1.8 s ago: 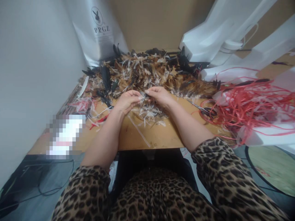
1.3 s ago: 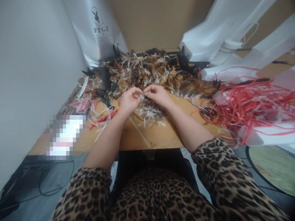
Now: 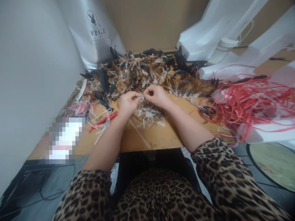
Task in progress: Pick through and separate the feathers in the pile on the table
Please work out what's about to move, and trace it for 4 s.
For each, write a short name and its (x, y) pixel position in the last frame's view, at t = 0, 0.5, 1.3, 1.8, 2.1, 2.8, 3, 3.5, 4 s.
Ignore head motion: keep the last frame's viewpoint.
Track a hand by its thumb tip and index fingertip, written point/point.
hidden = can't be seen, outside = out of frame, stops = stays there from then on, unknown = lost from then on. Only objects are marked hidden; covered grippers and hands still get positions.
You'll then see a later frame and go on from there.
bunch of brown feathers: (142, 93) (144, 92) (141, 87) (140, 86) (138, 87) (139, 88) (139, 87) (139, 86) (139, 89)
left hand: (141, 98)/(141, 97) (142, 98)/(141, 98) (142, 98)/(144, 98) (140, 93)/(137, 92) (140, 94)/(137, 93) (139, 93)/(137, 94) stops
right hand: (146, 95)/(145, 96) (150, 92)/(149, 93) (142, 89)/(147, 93) (140, 96)/(143, 96) (140, 95)/(142, 95) stops

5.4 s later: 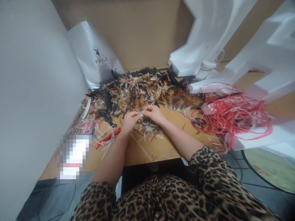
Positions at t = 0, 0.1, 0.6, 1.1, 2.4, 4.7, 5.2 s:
bunch of brown feathers: (141, 107) (141, 107) (140, 107) (141, 107) (187, 101) hidden hidden
left hand: (143, 115)/(141, 115) (143, 115)/(141, 115) (143, 116)/(140, 115) (144, 116)/(141, 115) (130, 111)/(131, 112) unknown
right hand: (142, 112)/(144, 112) (142, 112)/(144, 113) (142, 112)/(143, 112) (142, 111)/(144, 112) (178, 105)/(179, 107) (174, 102)/(172, 100) (158, 107)/(157, 107)

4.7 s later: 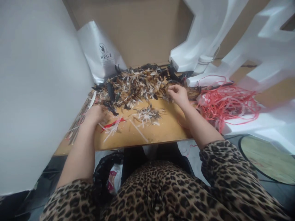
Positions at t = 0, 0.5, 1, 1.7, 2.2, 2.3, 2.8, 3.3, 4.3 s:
right hand: (169, 91)/(168, 90) (155, 96)/(154, 97) (146, 95)/(145, 95) (135, 92)/(133, 93) (146, 98)/(143, 98) (147, 99)/(143, 97) (142, 100)/(140, 100) (143, 94)/(141, 94) (137, 101)/(139, 102)

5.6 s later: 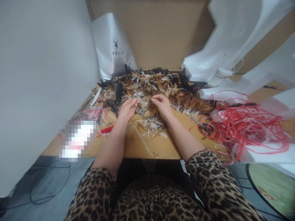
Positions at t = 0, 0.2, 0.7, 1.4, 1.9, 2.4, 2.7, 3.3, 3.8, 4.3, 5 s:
small tuft of brown and white feathers: (148, 100) (143, 102) (145, 102) (146, 105) (144, 103) (138, 100) (139, 101) (144, 104) (144, 101) stops
left hand: (137, 101)/(135, 100) (137, 101)/(136, 99) (144, 105)/(143, 104) (147, 108)/(146, 108) (141, 103)/(140, 104) (135, 100)/(134, 100) (136, 100)/(135, 100) (141, 106)/(141, 105) (140, 103)/(139, 102) (143, 104)/(142, 104) (145, 107)/(145, 106)
right hand: (151, 100)/(152, 99) (147, 103)/(147, 102) (148, 102)/(148, 104) (147, 104)/(147, 106) (148, 102)/(148, 104) (145, 100)/(146, 102) (145, 100)/(145, 100) (148, 102)/(146, 101) (152, 97)/(151, 97) (146, 100)/(147, 102) (146, 102)/(146, 105)

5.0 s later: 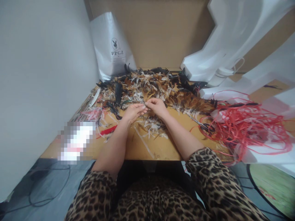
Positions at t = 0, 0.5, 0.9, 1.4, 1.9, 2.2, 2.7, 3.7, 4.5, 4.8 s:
left hand: (145, 107)/(146, 107) (141, 103)/(140, 103) (139, 102)/(138, 102) (139, 103)/(139, 103) (142, 105)/(142, 105) (142, 106)/(142, 105) (142, 105)/(142, 105) (144, 106)/(145, 105) (143, 105)/(142, 105) (143, 105)/(142, 105)
right hand: (146, 103)/(146, 105) (148, 106)/(148, 107) (151, 109)/(150, 110) (152, 109)/(151, 110) (151, 103)/(152, 100) (152, 100)/(152, 100) (151, 107)/(152, 108) (145, 103)/(146, 103) (152, 113)/(151, 113) (152, 112)/(150, 112)

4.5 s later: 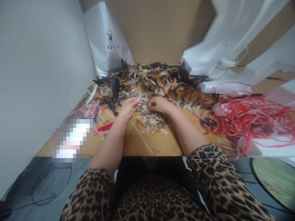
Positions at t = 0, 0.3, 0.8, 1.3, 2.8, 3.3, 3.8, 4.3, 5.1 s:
right hand: (151, 108)/(149, 108) (150, 107)/(148, 107) (153, 102)/(149, 101) (150, 96)/(149, 94) (149, 98)/(148, 99) (149, 100)/(149, 101) (152, 95)/(151, 95) (142, 97)/(145, 100) (145, 98)/(150, 101)

